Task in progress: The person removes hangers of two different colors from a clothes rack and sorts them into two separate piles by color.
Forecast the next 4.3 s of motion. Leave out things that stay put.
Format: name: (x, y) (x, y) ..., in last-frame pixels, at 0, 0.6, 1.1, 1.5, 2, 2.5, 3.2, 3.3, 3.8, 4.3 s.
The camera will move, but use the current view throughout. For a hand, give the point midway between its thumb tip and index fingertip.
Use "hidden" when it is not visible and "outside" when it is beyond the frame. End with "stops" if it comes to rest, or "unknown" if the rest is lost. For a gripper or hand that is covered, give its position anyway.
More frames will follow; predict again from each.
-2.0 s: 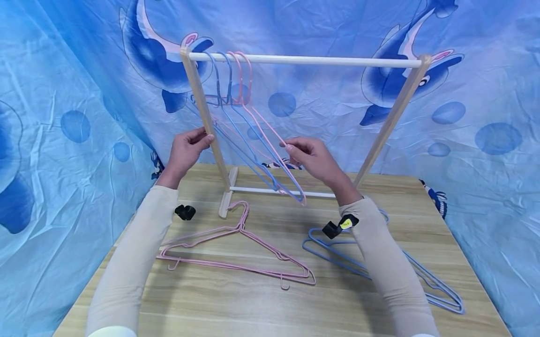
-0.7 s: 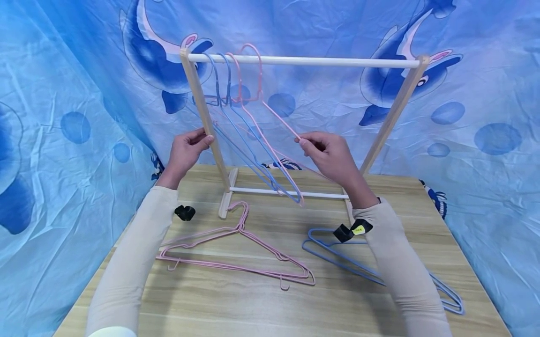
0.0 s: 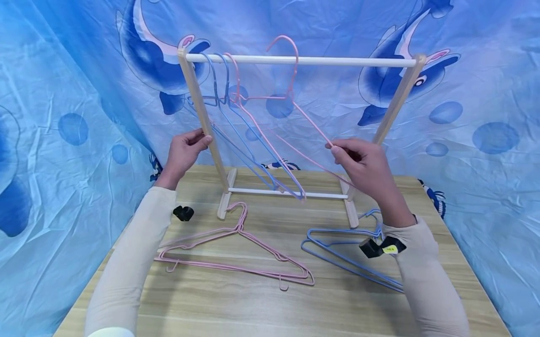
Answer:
pink wire hanger: (292, 124) (330, 147) (335, 175) (328, 188) (310, 200) (286, 215) (250, 231) (247, 234) (238, 242) (236, 246)
right hand: (327, 147) (369, 176) (372, 199) (362, 209) (347, 221) (323, 230) (287, 236) (283, 237) (272, 244) (269, 246)

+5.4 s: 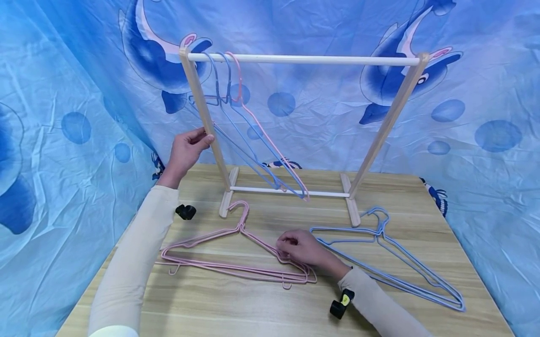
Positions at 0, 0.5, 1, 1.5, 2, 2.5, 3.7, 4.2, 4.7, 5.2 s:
pink wire hanger: (251, 130) (251, 130) (251, 130) (251, 130) (251, 130) (251, 130) (260, 124) (275, 119) (298, 130) (321, 147)
right hand: (272, 248) (294, 233) (316, 193) (295, 157) (277, 156) (277, 160) (293, 147) (316, 149) (348, 163) (375, 183)

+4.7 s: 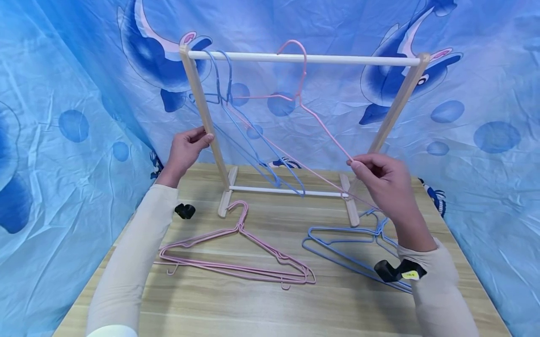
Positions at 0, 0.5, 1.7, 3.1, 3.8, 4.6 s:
pink wire hanger: (299, 130) (321, 148) (306, 204) (244, 238) (240, 240) (239, 247)
right hand: (348, 164) (375, 184) (358, 226) (292, 244) (279, 244) (279, 245)

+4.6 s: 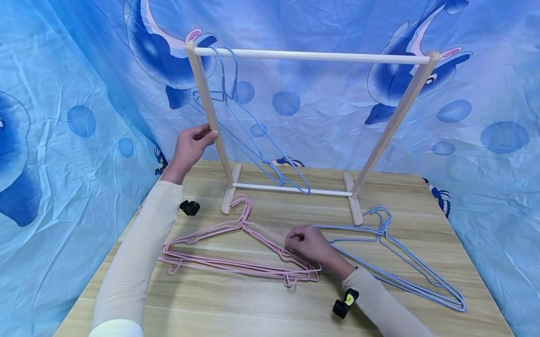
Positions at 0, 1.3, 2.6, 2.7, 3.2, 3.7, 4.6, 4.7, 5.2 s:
blue wire hanger: (247, 127) (247, 127) (247, 127) (246, 127) (249, 127) (251, 126) (272, 111) (278, 112) (316, 129)
right hand: (281, 245) (315, 194) (264, 143) (265, 142) (269, 140) (271, 138) (306, 132) (313, 135) (358, 155)

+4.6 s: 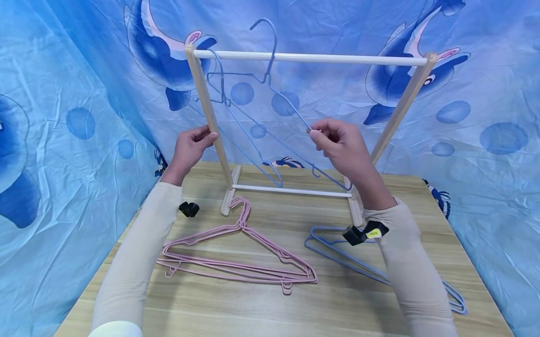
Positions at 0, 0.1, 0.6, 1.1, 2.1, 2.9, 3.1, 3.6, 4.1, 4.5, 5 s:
blue wire hanger: (272, 112) (278, 113) (316, 129) (352, 154) (386, 201) (395, 233) (393, 238) (389, 238) (384, 241) stops
right hand: (305, 131) (313, 133) (358, 153) (399, 177) (435, 224) (447, 253) (445, 256) (434, 252) (427, 252) (424, 254) (428, 253)

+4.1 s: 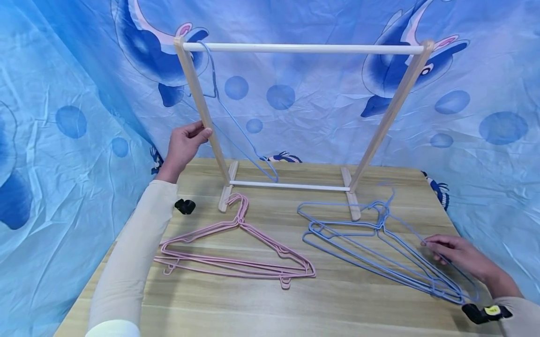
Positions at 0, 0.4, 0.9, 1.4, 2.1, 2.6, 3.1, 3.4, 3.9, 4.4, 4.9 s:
blue wire hanger: (228, 123) (228, 123) (228, 123) (228, 123) (228, 123) (228, 123) (228, 123) (228, 123) (231, 123) (232, 119) (238, 110)
right hand: (425, 245) (422, 247) (427, 246) (425, 224) (362, 167) (298, 136) (253, 128) (237, 133) (237, 131) (239, 128) (248, 124)

